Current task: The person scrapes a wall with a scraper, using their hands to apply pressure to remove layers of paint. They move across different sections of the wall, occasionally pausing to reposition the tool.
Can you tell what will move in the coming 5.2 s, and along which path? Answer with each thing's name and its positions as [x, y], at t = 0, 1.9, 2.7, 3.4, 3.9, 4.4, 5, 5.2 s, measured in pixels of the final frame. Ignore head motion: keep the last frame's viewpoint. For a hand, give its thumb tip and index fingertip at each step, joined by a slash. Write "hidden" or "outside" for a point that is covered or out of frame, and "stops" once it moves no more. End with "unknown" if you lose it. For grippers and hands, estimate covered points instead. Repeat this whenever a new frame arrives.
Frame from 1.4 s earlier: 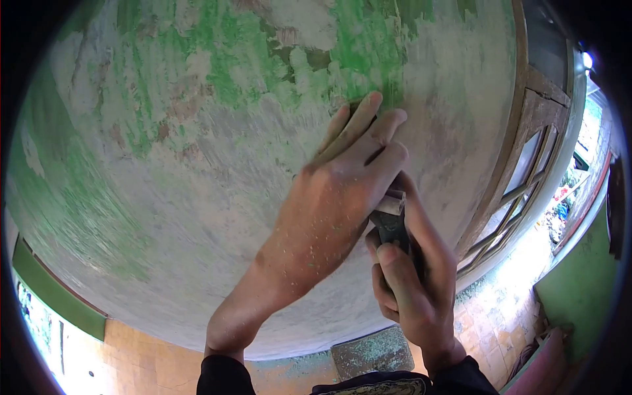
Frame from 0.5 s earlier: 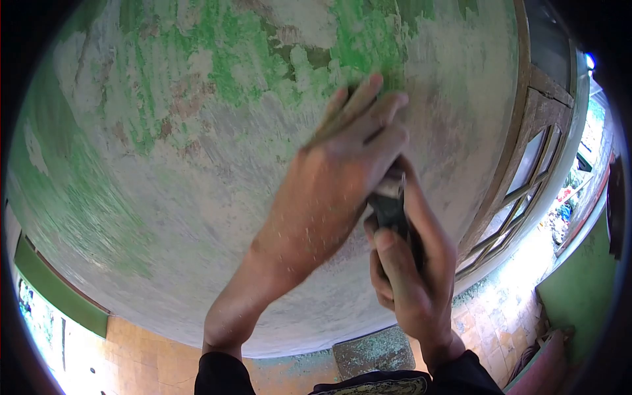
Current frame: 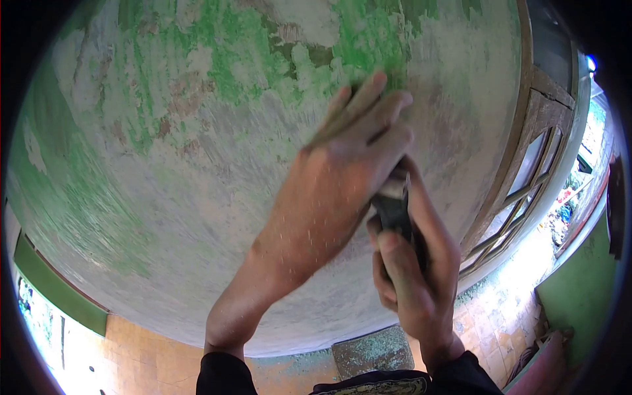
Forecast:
metal paint scraper with dark handle: [392, 190] hidden [414, 327] [395, 332] [404, 167] [400, 96] [396, 90] [399, 88]
rolled piece of sandpaper: hidden hidden hidden hidden [246, 321] [286, 202] [295, 215] [297, 218]
left hand: [384, 159]/[392, 146] [305, 361]/[304, 360] [318, 359]/[318, 367] [298, 373]/[299, 379] [246, 281]/[245, 266] [283, 163]/[287, 100] [289, 169]/[294, 110] [291, 172]/[298, 115]
right hand: [388, 231]/[400, 159] [420, 370]/[428, 371] [411, 326]/[414, 330] [401, 341]/[396, 327] [417, 209]/[411, 132] [421, 154]/[373, 75] [427, 152]/[362, 76] [427, 161]/[370, 82]

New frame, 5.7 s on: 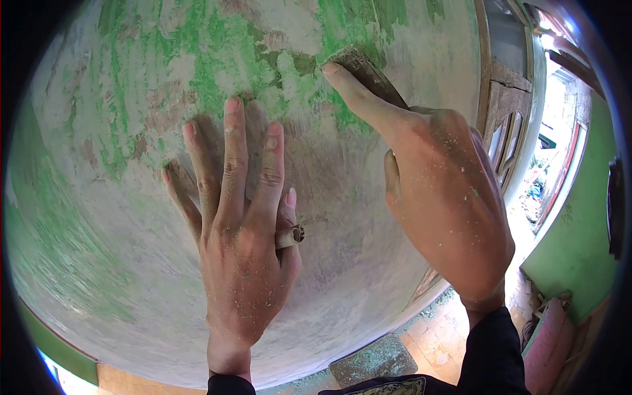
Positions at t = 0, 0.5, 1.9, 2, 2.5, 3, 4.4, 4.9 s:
metal paint scraper with dark handle: [379, 85] [379, 89] [376, 84] [375, 86] [375, 80] [372, 88] [364, 168] [401, 356]
rolled piece of sandpaper: hidden hidden hidden hidden hidden hidden [283, 257] [306, 338]
right hand: [410, 147]/[350, 72] [410, 154]/[349, 87] [405, 157]/[344, 78] [398, 156]/[341, 78] [401, 147]/[335, 65] [391, 152]/[313, 54] [374, 219]/[337, 154] [405, 366]/[391, 351]

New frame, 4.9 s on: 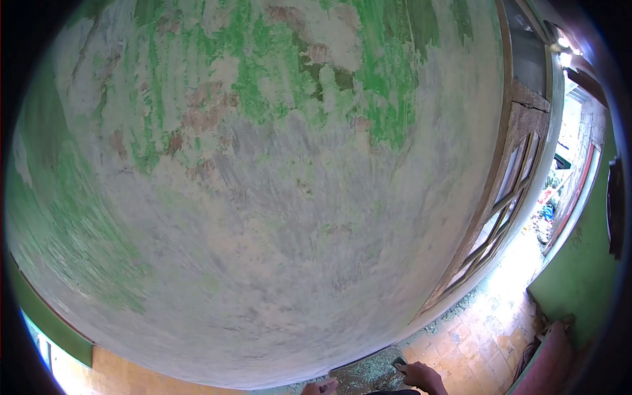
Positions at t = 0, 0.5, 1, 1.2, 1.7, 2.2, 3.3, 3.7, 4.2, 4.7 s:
metal paint scraper with dark handle: [403, 368] [335, 358] [343, 345] [351, 343] [313, 323] [380, 171] [366, 126] [371, 111] [378, 100] [392, 99]
rolled piece of sandpaper: [316, 342] [318, 366] [349, 341] [364, 327] [407, 280] [409, 268] stops
left hand: [336, 382]/[335, 377] [326, 351]/[338, 348] [327, 339]/[352, 331] [337, 336]/[356, 329] [288, 302]/[264, 296] [380, 162]/[375, 96] [372, 164]/[363, 100] [370, 157]/[356, 93] [379, 151]/[358, 110] [393, 148]/[371, 119]
right hand: [406, 378]/[393, 362] [334, 373]/[329, 367] [350, 364]/[343, 360] [360, 361]/[351, 359] [406, 285]/[405, 286] [410, 273]/[410, 271] [412, 271]/[409, 273] [412, 271]/[410, 274] [412, 275]/[410, 274] [413, 276]/[410, 274]

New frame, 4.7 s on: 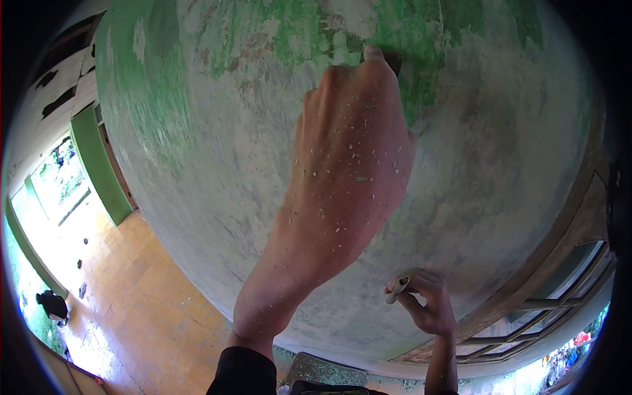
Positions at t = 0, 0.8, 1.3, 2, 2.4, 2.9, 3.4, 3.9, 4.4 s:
metal paint scraper with dark handle: [391, 65] [386, 101] [374, 101] [325, 92] [310, 77] [313, 58] [317, 64] [317, 68] [317, 69]
left hand: [379, 109]/[370, 81] [363, 127]/[369, 77] [350, 126]/[358, 74] [327, 102]/[319, 58] [332, 104]/[333, 60] [323, 93]/[332, 51] [320, 104]/[336, 56] [320, 110]/[336, 62] [321, 112]/[339, 62]

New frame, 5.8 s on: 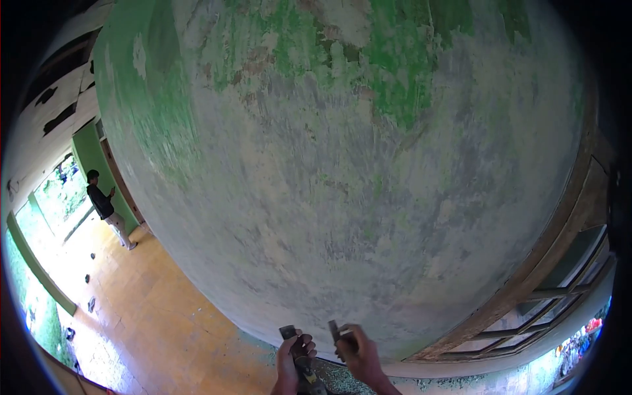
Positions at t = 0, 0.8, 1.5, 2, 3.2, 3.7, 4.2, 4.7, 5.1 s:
metal paint scraper with dark handle: [301, 360] [299, 303] [344, 117] [353, 113] [346, 110] [348, 116] [356, 112] [338, 90] [344, 108]
rolled piece of sandpaper: [336, 334] [283, 284] [233, 134] [235, 135] [234, 170] [234, 174] [236, 177] stops
left hand: [296, 335]/[307, 331] [294, 304]/[299, 284] [248, 136]/[257, 104] [251, 141]/[260, 109] [253, 170]/[265, 146] [253, 175]/[265, 152] [251, 179]/[264, 153] [255, 178]/[268, 154] [257, 179]/[266, 156]
right hand: [340, 343]/[341, 331] [290, 317]/[302, 303] [347, 147]/[335, 64] [353, 145]/[349, 70] [356, 132]/[334, 64] [365, 144]/[335, 66] [369, 131]/[344, 56] [365, 107]/[319, 36] [357, 132]/[330, 61]

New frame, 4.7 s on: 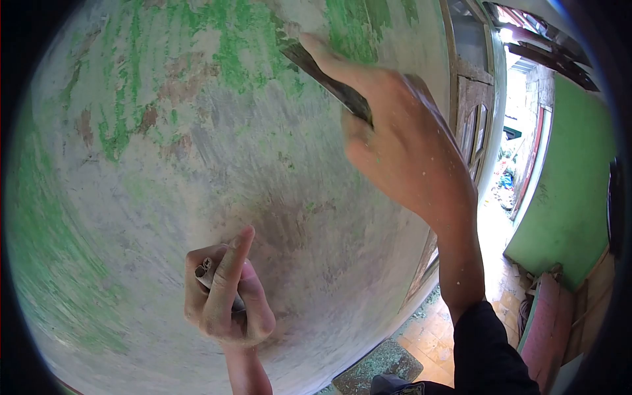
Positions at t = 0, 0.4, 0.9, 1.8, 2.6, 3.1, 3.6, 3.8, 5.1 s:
metal paint scraper with dark handle: [341, 93] [346, 113] [344, 108] [348, 110] [338, 105] [337, 108] [342, 106] [343, 110] [344, 119]
rolled piece of sandpaper: [215, 280] [215, 280] [215, 281] [221, 281] [219, 277] [216, 282] [214, 285] [218, 290] [222, 293]
left hand: [238, 264]/[237, 221] [234, 265]/[243, 224] [232, 267]/[244, 227] [242, 268]/[242, 223] [244, 258]/[240, 217] [242, 265]/[237, 224] [236, 268]/[237, 226] [236, 272]/[237, 230] [240, 282]/[243, 246]
right hand: [369, 106]/[318, 29] [366, 133]/[313, 61] [360, 133]/[324, 68] [366, 137]/[328, 75] [359, 135]/[337, 79] [356, 134]/[316, 67] [363, 136]/[332, 66] [356, 146]/[318, 80] [358, 153]/[326, 87]

